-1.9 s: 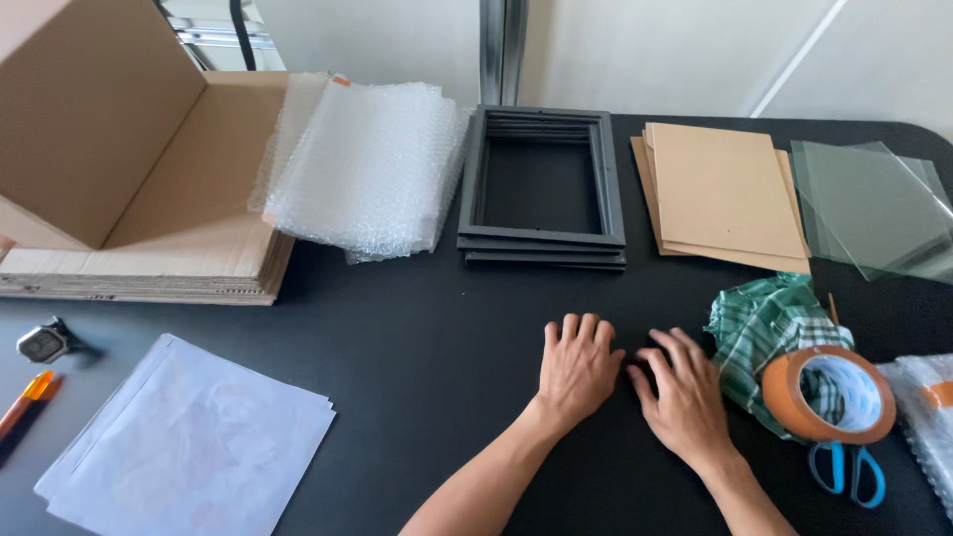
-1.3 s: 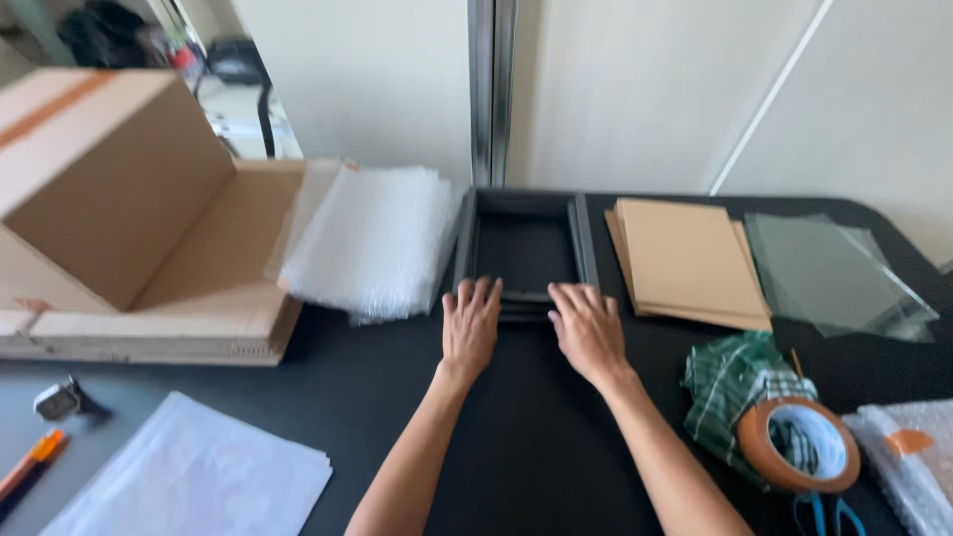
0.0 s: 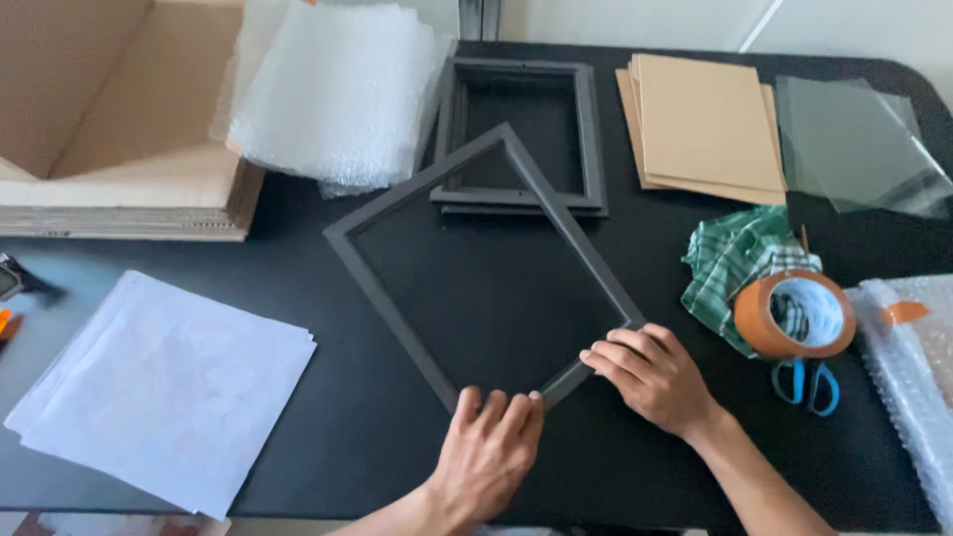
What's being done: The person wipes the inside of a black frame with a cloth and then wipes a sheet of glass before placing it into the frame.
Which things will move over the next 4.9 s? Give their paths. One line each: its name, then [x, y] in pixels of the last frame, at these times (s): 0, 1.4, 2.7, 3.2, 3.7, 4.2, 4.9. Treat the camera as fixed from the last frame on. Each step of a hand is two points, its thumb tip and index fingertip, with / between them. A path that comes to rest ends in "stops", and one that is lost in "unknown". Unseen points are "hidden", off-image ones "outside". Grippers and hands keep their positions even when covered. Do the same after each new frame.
black picture frame: [488, 280] [524, 322] [527, 323] [522, 330] [519, 355] [525, 352] [553, 360]
roll of brown packing tape: [794, 314] [794, 314] [794, 314] [782, 306] [675, 218] [684, 222] [684, 222]
green plaid cloth: [740, 265] [740, 265] [740, 265] [740, 265] [740, 265] [765, 270] [614, 274]
left hand: [527, 416]/[536, 388] [424, 285]/[421, 291] [430, 316]/[431, 292] [441, 304]/[409, 278] [430, 321]/[407, 319] [443, 308]/[412, 309] [465, 282]/[453, 285]
right hand: [598, 357]/[586, 345] [622, 291]/[631, 270] [636, 319]/[645, 326] [757, 314]/[785, 290] [671, 254]/[660, 235] [749, 275]/[764, 257] [608, 286]/[614, 270]

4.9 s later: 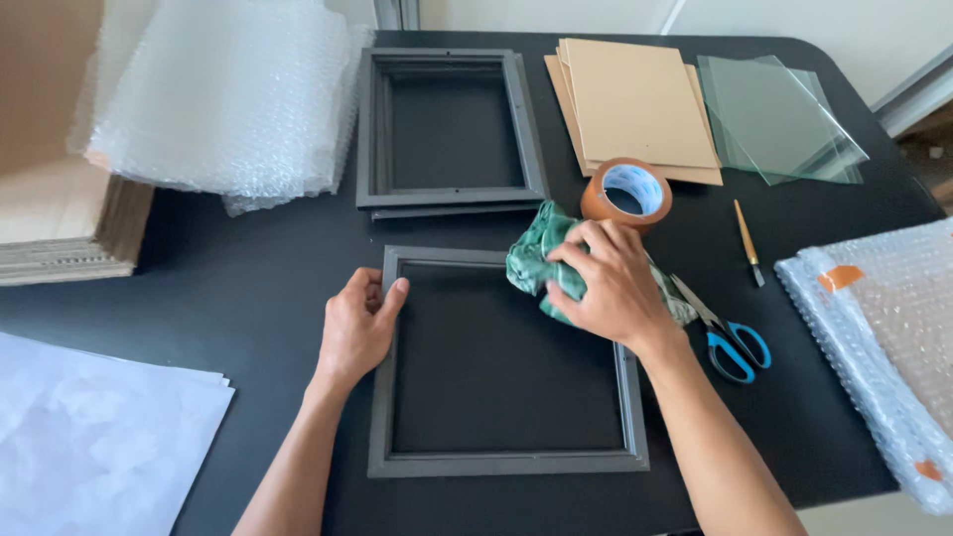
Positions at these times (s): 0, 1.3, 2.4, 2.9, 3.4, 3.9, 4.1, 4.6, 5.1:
black picture frame: [506, 360] [511, 370] [510, 360] [509, 366] [515, 378] [520, 369] [521, 356] [508, 317] [496, 312]
green plaid cloth: [558, 261] [566, 281] [520, 240] [484, 151] [437, 282] [418, 269] [386, 245] [400, 313] [417, 374]
left hand: [401, 286]/[389, 291] [402, 286]/[397, 289] [399, 278]/[397, 284] [398, 278]/[397, 287] [401, 280]/[408, 288] [390, 273]/[408, 282] [382, 272]/[405, 279] [358, 268]/[382, 263] [348, 261]/[377, 261]
right hand: [555, 275]/[559, 257] [535, 281]/[547, 242] [479, 174]/[518, 174] [610, 117]/[627, 61] [418, 278]/[423, 238] [390, 246]/[410, 226] [387, 226]/[405, 185] [409, 306]/[393, 271] [445, 356]/[434, 308]

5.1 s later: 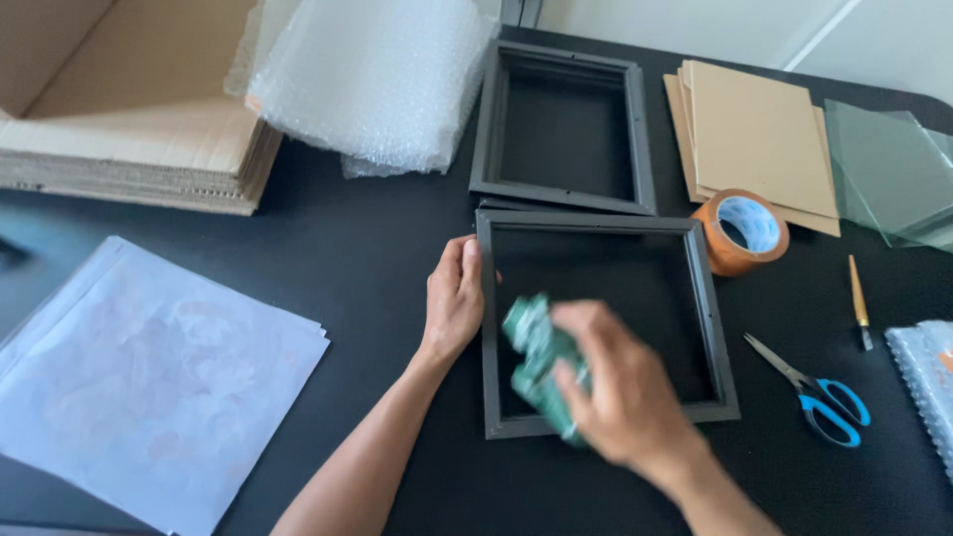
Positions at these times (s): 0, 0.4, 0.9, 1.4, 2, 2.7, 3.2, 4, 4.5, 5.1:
black picture frame: [602, 320] [603, 325] [605, 340] [604, 338] [599, 332] [570, 349] [558, 351] [551, 358] [548, 358] [544, 367]
green plaid cloth: [548, 365] [543, 411] [542, 422] [562, 381] [548, 381] [589, 411] [697, 480] [746, 484] [739, 500] [728, 500]
left hand: [468, 242]/[488, 247] [481, 250]/[487, 249] [485, 251]/[491, 251] [482, 256]/[483, 254] [480, 254]/[483, 253] [466, 270]/[453, 283] [575, 461]/[563, 412] [575, 478]/[588, 444] [577, 484]/[581, 458] [573, 485]/[577, 458]
right hand: [559, 353]/[556, 303] [513, 441]/[488, 404] [499, 448]/[479, 443] [545, 385]/[516, 349] [523, 405]/[496, 385] [610, 471]/[568, 427] [645, 470]/[646, 452] [693, 449]/[689, 429] [690, 465]/[688, 445] [694, 437]/[688, 424]

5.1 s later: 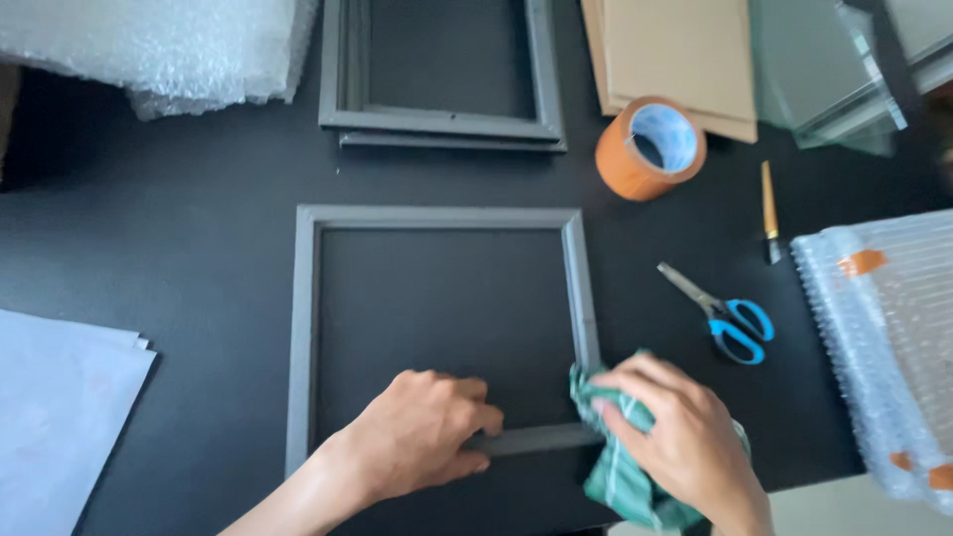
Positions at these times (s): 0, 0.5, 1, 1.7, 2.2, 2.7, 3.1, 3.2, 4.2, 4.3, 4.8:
black picture frame: [444, 333] [438, 356] [442, 355] [447, 359] [448, 348] [449, 353] [463, 344] [465, 339] [585, 293] [576, 307] [549, 316]
green plaid cloth: [640, 447] [687, 364] [681, 316] [597, 276] [706, 311] [903, 354] stops
left hand: [484, 459]/[487, 430] [509, 345]/[506, 270] [511, 331]/[496, 250] [510, 337]/[465, 210] [505, 335]/[468, 218] [328, 269]/[285, 295] [325, 280]/[296, 278] [327, 278]/[297, 275] [289, 324]/[242, 290] [263, 365]/[237, 312] [256, 217]/[297, 299]
right hand: [605, 392]/[600, 377] [589, 306]/[588, 286] [573, 263]/[569, 249] [496, 250]/[502, 226] [645, 229]/[656, 208] [587, 266]/[601, 278] [578, 258]/[601, 271] [583, 253]/[603, 264] [783, 285]/[776, 259] [766, 291]/[767, 266] [763, 328]/[778, 288]

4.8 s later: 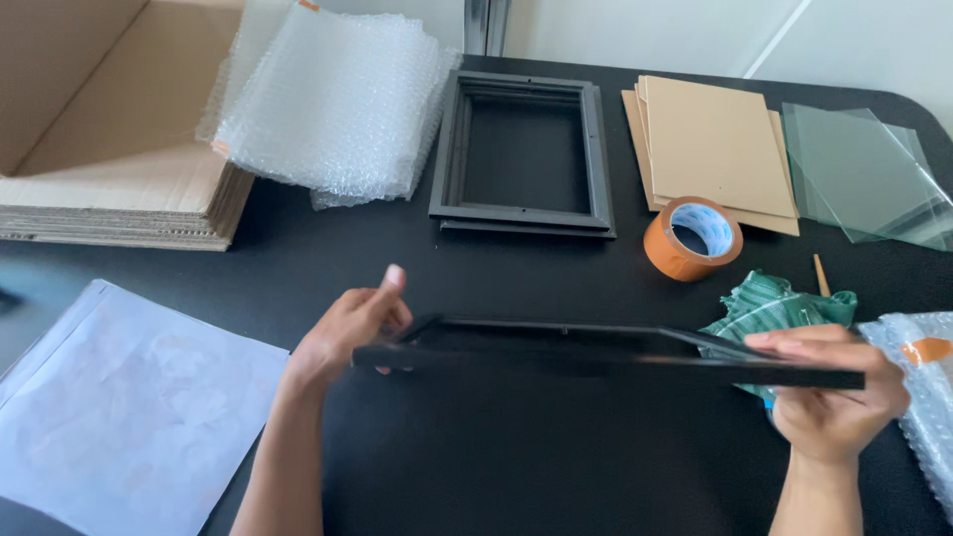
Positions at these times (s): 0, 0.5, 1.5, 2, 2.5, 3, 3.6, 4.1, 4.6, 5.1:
black picture frame: [596, 353] [569, 386] [555, 351] [557, 342] [557, 341] [557, 341] [563, 342] [555, 343] stops
green plaid cloth: [774, 320] [774, 320] [774, 320] [774, 320] [778, 321] [634, 235] [428, 66] [589, 244] [491, 253] [452, 251]
left hand: [390, 268]/[404, 332] [429, 312]/[408, 315] [436, 302]/[433, 277] [436, 286]/[439, 265] [438, 281]/[446, 268] [438, 282]/[440, 262] [445, 289]/[448, 271] [444, 287]/[446, 265] [443, 288]/[445, 269] [442, 282]/[443, 261]
right hand: [781, 373]/[798, 343] [757, 461]/[727, 395] [694, 421]/[659, 371] [711, 381]/[688, 348] [759, 329]/[762, 304] [640, 244]/[665, 207] [557, 221]/[555, 200] [629, 219]/[648, 205] [513, 272]/[506, 235] [477, 238]/[464, 217]

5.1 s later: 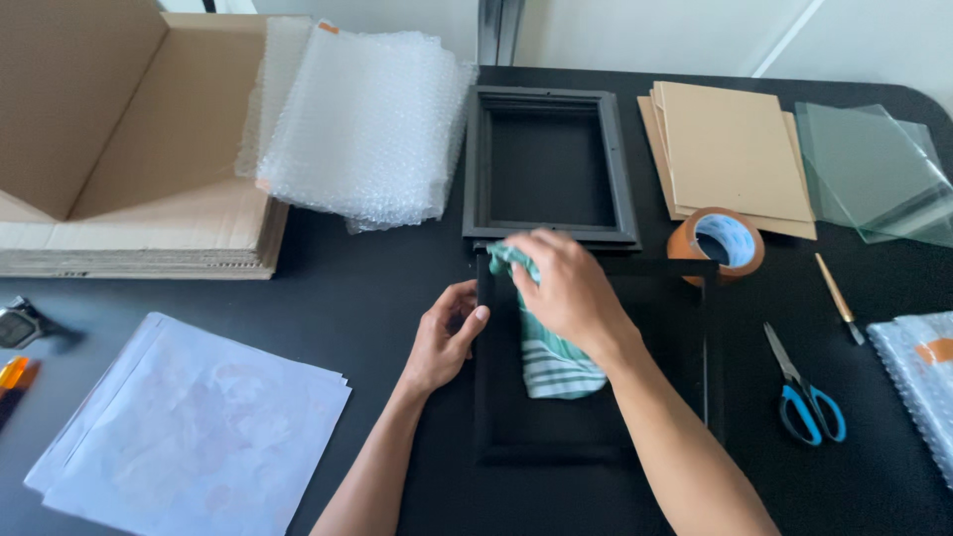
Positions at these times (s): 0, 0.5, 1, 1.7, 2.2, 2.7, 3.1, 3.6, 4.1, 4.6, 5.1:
green plaid cloth: [546, 328] [511, 318] [514, 380] [496, 363] [503, 425] [554, 421] [544, 426] [576, 423] [559, 425] [518, 372] [527, 402]
left hand: [486, 307]/[483, 286] [484, 310]/[486, 298] [461, 297]/[480, 279] [463, 291]/[475, 275] [475, 297]/[471, 275] [475, 298]/[473, 276] [473, 300]/[473, 278] stops
right hand: [521, 268]/[506, 247] [488, 308]/[477, 291] [479, 375]/[469, 361] [481, 361]/[475, 336] [502, 462]/[487, 442] [524, 484]/[512, 466] [500, 478]/[491, 467] [529, 466]/[515, 457] [507, 464]/[494, 457] [448, 383]/[453, 377] [458, 444]/[462, 411]

